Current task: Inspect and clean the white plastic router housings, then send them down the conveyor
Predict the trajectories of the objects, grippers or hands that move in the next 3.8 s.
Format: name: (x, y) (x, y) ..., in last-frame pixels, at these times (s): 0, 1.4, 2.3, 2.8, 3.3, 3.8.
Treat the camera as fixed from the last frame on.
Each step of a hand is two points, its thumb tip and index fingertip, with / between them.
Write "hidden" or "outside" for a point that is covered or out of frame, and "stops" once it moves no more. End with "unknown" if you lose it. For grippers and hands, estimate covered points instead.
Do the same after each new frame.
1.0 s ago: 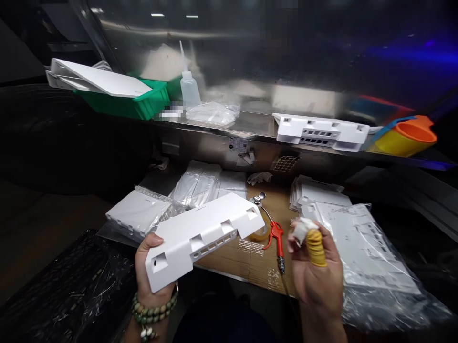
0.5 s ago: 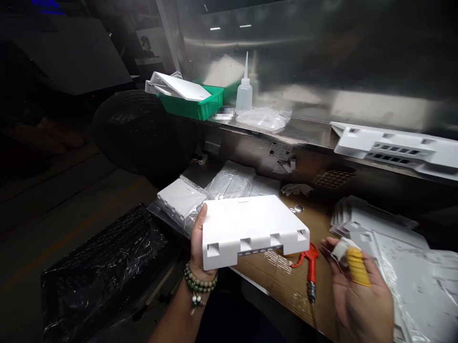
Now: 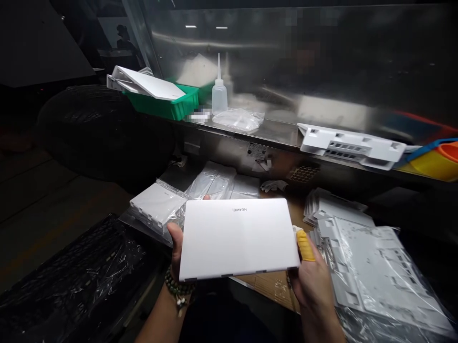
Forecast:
white plastic router housing: (238, 236) (259, 234) (237, 228) (232, 221) (217, 227) (213, 239)
small white cleaning cloth: (297, 232) (334, 257) (287, 251) (265, 248) (281, 243) (292, 214)
left hand: (170, 220)/(207, 199) (180, 220)/(212, 204) (219, 207)/(238, 206) (203, 203)/(223, 195) (176, 207)/(191, 190) (174, 216)/(185, 197)
right hand: (292, 235)/(290, 227) (341, 256)/(327, 247) (232, 276)/(223, 270) (276, 257)/(268, 248) (292, 247)/(281, 238) (301, 224)/(294, 215)

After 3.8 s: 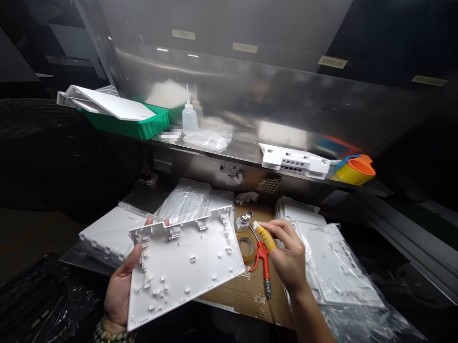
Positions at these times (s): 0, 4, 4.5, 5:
white plastic router housing: (185, 263) hidden hidden (219, 279)
small white cleaning cloth: (255, 226) (241, 250) (241, 250) hidden

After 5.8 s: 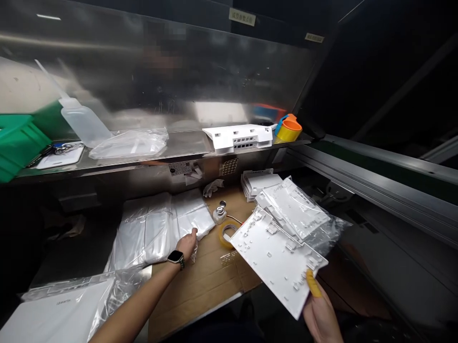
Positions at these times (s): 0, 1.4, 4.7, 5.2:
white plastic router housing: (278, 257) (215, 243) hidden hidden
left hand: (201, 240)/(198, 234) (191, 231)/(191, 225) unknown
right hand: (307, 271)/(299, 262) (224, 254)/(224, 248) outside outside

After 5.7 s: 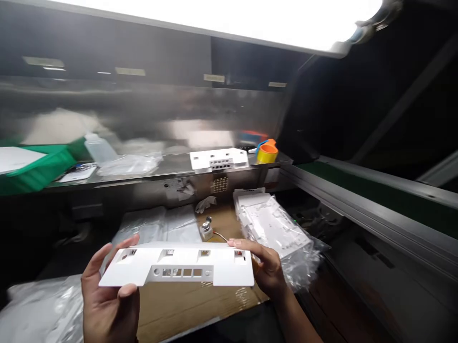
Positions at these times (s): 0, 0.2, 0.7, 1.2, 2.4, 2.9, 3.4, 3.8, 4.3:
white plastic router housing: (179, 265) (159, 283) (160, 288) (124, 329) (97, 313) (66, 318) (81, 324) (81, 331) (93, 320)
small white cleaning cloth: hidden hidden hidden hidden hidden hidden hidden (188, 223) (139, 267)
left hand: (121, 287)/(101, 249) (94, 317)/(66, 274) outside/(44, 295) outside/(95, 320) outside/(50, 319) outside outside/(24, 340) outside/(29, 338) outside/(25, 332)
right hand: (244, 258)/(237, 246) (226, 263)/(218, 251) (221, 268)/(214, 253) (207, 272)/(198, 263) (204, 229)/(206, 225) (207, 223)/(208, 226) (203, 229)/(205, 224) (191, 226)/(191, 225) (147, 264)/(140, 265)

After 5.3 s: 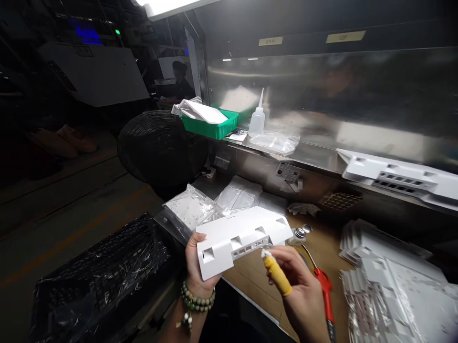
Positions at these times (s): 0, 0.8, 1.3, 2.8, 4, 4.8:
white plastic router housing: (242, 238) (240, 236) (234, 241) (245, 253) (261, 258) (287, 255)
small white cleaning cloth: (266, 254) (305, 243) (298, 256) (312, 244) (321, 250) (360, 257)
left hand: (208, 235)/(221, 218) (207, 234)/(216, 224) (198, 237)/(209, 230) (172, 237)/(217, 229) (232, 228)/(239, 229) (268, 260)/(270, 257)
right hand: (268, 264)/(266, 257) (305, 254)/(306, 247) (300, 261)/(294, 256) (310, 249)/(299, 244) (324, 248)/(313, 242) (368, 255)/(345, 260)

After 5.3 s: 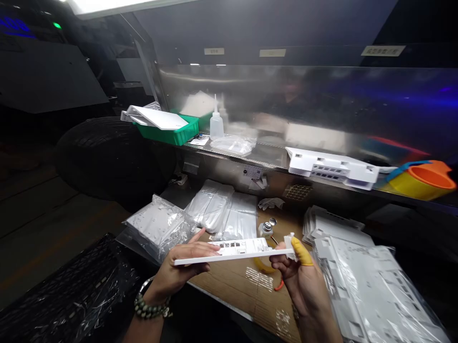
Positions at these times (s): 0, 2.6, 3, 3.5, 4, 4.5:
white plastic router housing: (236, 251) (206, 231) (204, 239) (203, 258) (215, 266) (210, 269)
small white cleaning cloth: (289, 241) (276, 252) (259, 258) (265, 220) (262, 231) (230, 238)
left hand: (213, 265)/(217, 259) (168, 240)/(187, 207) (164, 250)/(179, 212) (164, 269)/(171, 229) (183, 274)/(189, 230) (214, 280)/(214, 236)
right hand: (291, 239)/(282, 245) (285, 267)/(276, 255) (268, 264)/(260, 257) (272, 227)/(266, 221) (267, 232)/(263, 230) (239, 244)/(232, 239)

